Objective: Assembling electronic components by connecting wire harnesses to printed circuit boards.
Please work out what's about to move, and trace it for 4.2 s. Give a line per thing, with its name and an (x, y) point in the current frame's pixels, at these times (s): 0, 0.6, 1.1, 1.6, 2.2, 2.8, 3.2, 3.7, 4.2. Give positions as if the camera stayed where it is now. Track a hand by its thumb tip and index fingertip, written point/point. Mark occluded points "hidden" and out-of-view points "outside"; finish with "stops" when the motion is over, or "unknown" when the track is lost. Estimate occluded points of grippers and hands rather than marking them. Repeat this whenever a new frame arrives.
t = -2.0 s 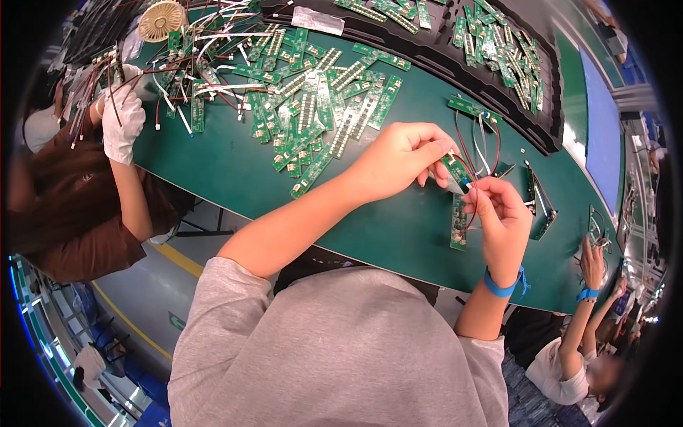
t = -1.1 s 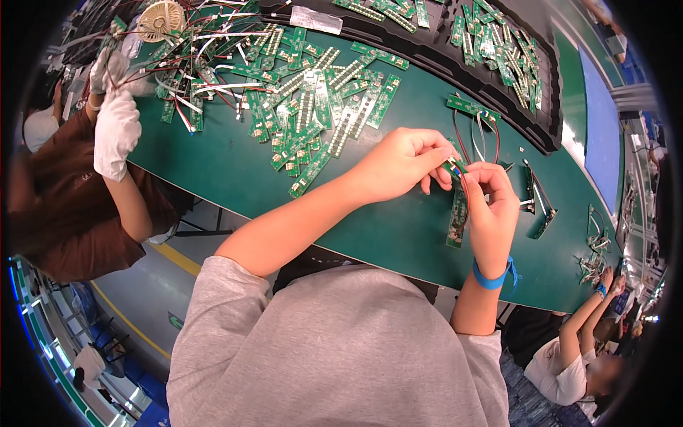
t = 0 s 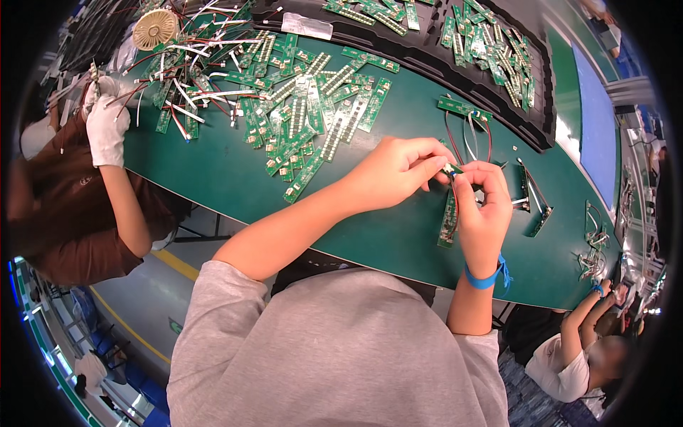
pair of green circuit boards joined by wires: (450, 200) (442, 197) (440, 210) (449, 191) (450, 189) (447, 183) (450, 185) (450, 180) (494, 137)
left hand: (443, 164)/(451, 165) (437, 174)/(434, 163) (433, 185)/(432, 171) (432, 162)/(431, 149) (435, 154)/(437, 143) (428, 151)/(433, 139) (434, 153)/(441, 140) (427, 145)/(435, 138) (460, 90)/(465, 83)
right hand: (460, 178)/(465, 182) (450, 179)/(459, 181) (448, 194)/(458, 189) (466, 192)/(479, 177) unknown

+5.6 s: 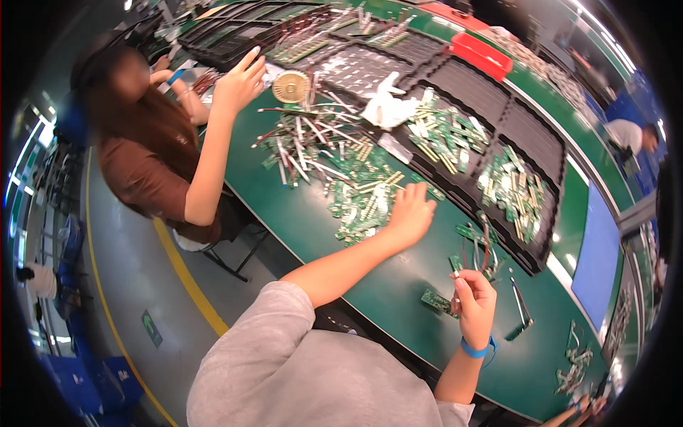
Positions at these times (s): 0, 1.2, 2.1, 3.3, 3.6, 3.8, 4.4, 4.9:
narrow green LED circuit board: hidden (432, 194) (445, 263) (462, 275) (463, 277) (462, 274) (461, 272) (458, 277)
left hand: (427, 217)/(430, 205) (447, 217)/(450, 202) (441, 269)/(461, 246) (454, 273)/(466, 262) (455, 276)/(467, 262) (454, 275)/(468, 258) (453, 273)/(467, 260) (450, 280)/(464, 268)
right hand: (458, 279)/(454, 277) (461, 274)/(455, 279) (452, 273)/(453, 271) (471, 271)/(467, 282) (474, 270)/(470, 280) (471, 270)/(468, 278) (472, 268)/(468, 277) (466, 276)/(463, 285)

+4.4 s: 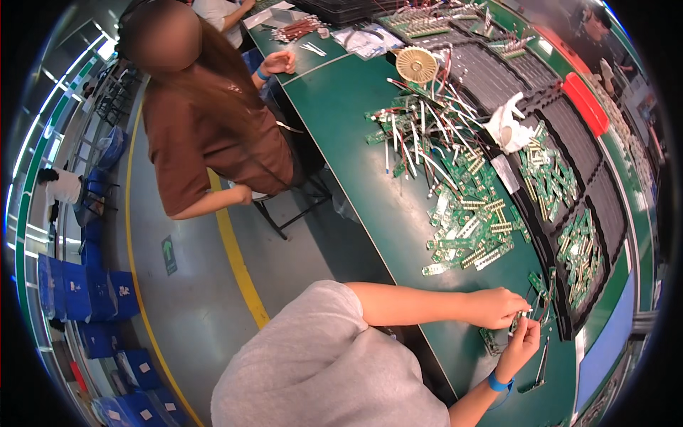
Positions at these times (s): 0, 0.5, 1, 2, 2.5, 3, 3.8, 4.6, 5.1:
green circuit board with wire and ribbon cable: (490, 341) (486, 345) (482, 345) (484, 339) (484, 335) (465, 368) (455, 363) stops
narrow green LED circuit board: (518, 319) (514, 324) (489, 324) (481, 312) (480, 312) (472, 327) (472, 333) stops
left hand: (511, 317)/(526, 310) (507, 324)/(522, 317) (492, 332)/(498, 323) (478, 322)/(488, 310) (475, 318)/(482, 311) (472, 325)/(474, 319) (476, 312)/(472, 314) unknown
right hand: (526, 318)/(518, 325) (519, 324)/(512, 331) (499, 329)/(491, 335) (511, 354)/(508, 340) (481, 360)/(488, 346) (483, 351)/(483, 341) (474, 349)/(469, 348) stops

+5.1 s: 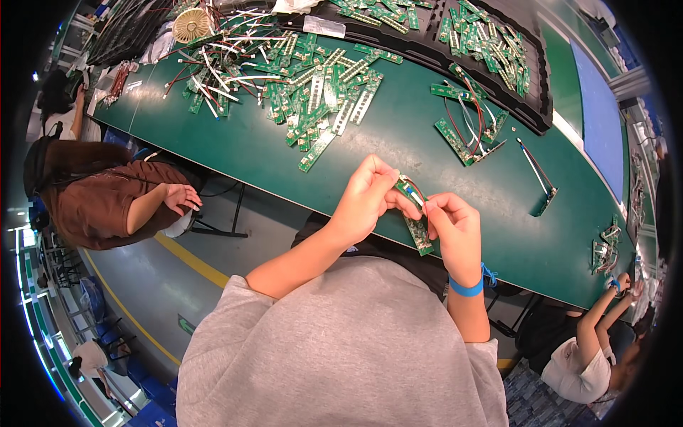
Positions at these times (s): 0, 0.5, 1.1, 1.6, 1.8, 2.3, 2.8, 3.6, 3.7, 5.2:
green circuit board with wire and ribbon cable: (418, 235) (417, 233) (418, 233) (418, 223) (421, 219) (454, 227) hidden hidden hidden hidden
narrow green LED circuit board: (410, 193) (410, 194) (409, 194) (410, 190) (410, 193) (458, 174) hidden hidden hidden hidden
green circuit board with wire and ribbon cable: (543, 202) (543, 202) (543, 202) (543, 202) (543, 202) (543, 202) (547, 198) (474, 230) (470, 226) (431, 211)
left hand: (391, 172)/(393, 176) (393, 170)/(392, 176) (391, 172)/(392, 176) (408, 192)/(398, 179) (409, 194)/(397, 181) (408, 188)/(398, 161) (371, 147)/(367, 113) (358, 102)/(348, 91) (360, 102)/(350, 91) (415, 194)/(421, 180)
right hand: (427, 205)/(423, 206) (427, 204)/(423, 206) (425, 204)/(423, 207) (424, 202)/(421, 206) (422, 203)/(422, 207) (471, 192)/(469, 194) (520, 161)/(530, 149) (514, 183)/(508, 176) (511, 182)/(503, 174) (434, 186)/(433, 197)

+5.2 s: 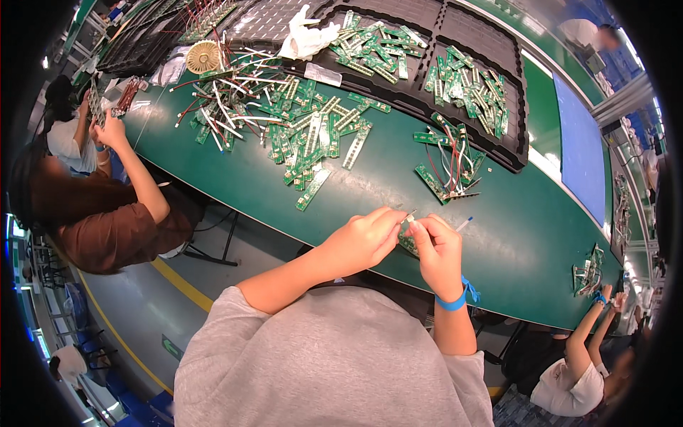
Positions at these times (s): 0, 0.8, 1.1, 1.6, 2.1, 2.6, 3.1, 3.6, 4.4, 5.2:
green circuit board with wire and ribbon cable: (410, 246) (412, 256) (400, 263) (408, 269) (415, 268) (415, 274) (417, 274) (414, 274) (413, 276) (419, 164)
narrow green LED circuit board: (407, 218) (397, 214) (394, 217) (402, 234) (402, 237) (402, 237) (403, 238) (401, 238) (399, 235) (431, 127)
left hand: (396, 231)/(401, 219) (400, 223)/(397, 220) (398, 222)/(395, 216) (407, 238)/(398, 233) (391, 214)/(397, 218) (393, 221)/(403, 221) (394, 224)/(403, 224) (393, 224)/(403, 225) (401, 239)/(399, 225) (391, 242)/(396, 216)
right hand: (412, 224)/(412, 233) (426, 247)/(428, 247) (438, 253)/(438, 252) (439, 239)/(440, 216) (412, 246)/(412, 247) (411, 244)/(407, 249) (412, 244)/(408, 250) (409, 245)/(407, 250) (405, 246)/(406, 248) (424, 185)/(445, 151)

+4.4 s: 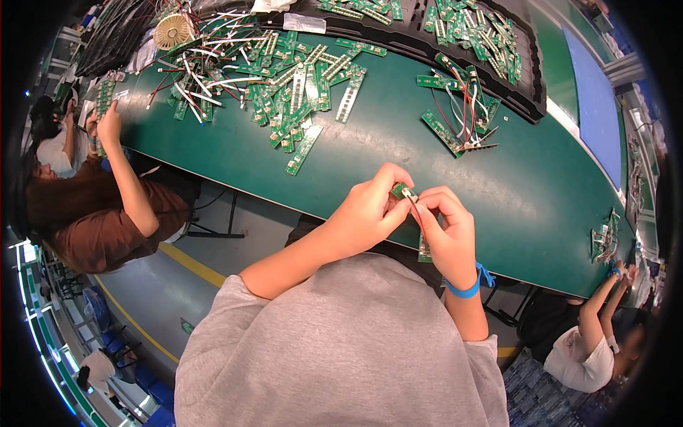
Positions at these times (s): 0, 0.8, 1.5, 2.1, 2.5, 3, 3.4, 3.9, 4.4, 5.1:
green circuit board with wire and ribbon cable: (426, 244) (425, 113) hidden hidden hidden hidden hidden hidden hidden hidden
narrow green LED circuit board: (407, 195) (434, 71) hidden hidden hidden hidden hidden hidden hidden hidden
bunch of wired circuit board assemblies: (459, 107) (458, 100) (444, 102) (445, 106) (524, 167) (604, 231) stops
narrow white-faced LED circuit board: (350, 95) (350, 95) (350, 95) (350, 95) (350, 95) (350, 95) (350, 95) (363, 128) stops
left hand: (410, 201)/(406, 184) (399, 204)/(402, 173) (394, 192)/(399, 181) (396, 189)/(400, 183) (386, 193)/(391, 185) (380, 185)/(386, 175) (289, 142)/(276, 128) (294, 133)/(283, 127) (300, 130)/(286, 119) (228, 111)/(217, 106)
right hand: (415, 208)/(416, 210) (431, 136)/(453, 97) (444, 101)/(463, 110) (428, 140)/(441, 108) (511, 200)/(530, 182) (522, 184)/(542, 165) (354, 159)/(350, 125) (408, 146)/(415, 110) (429, 130)/(437, 105) unknown

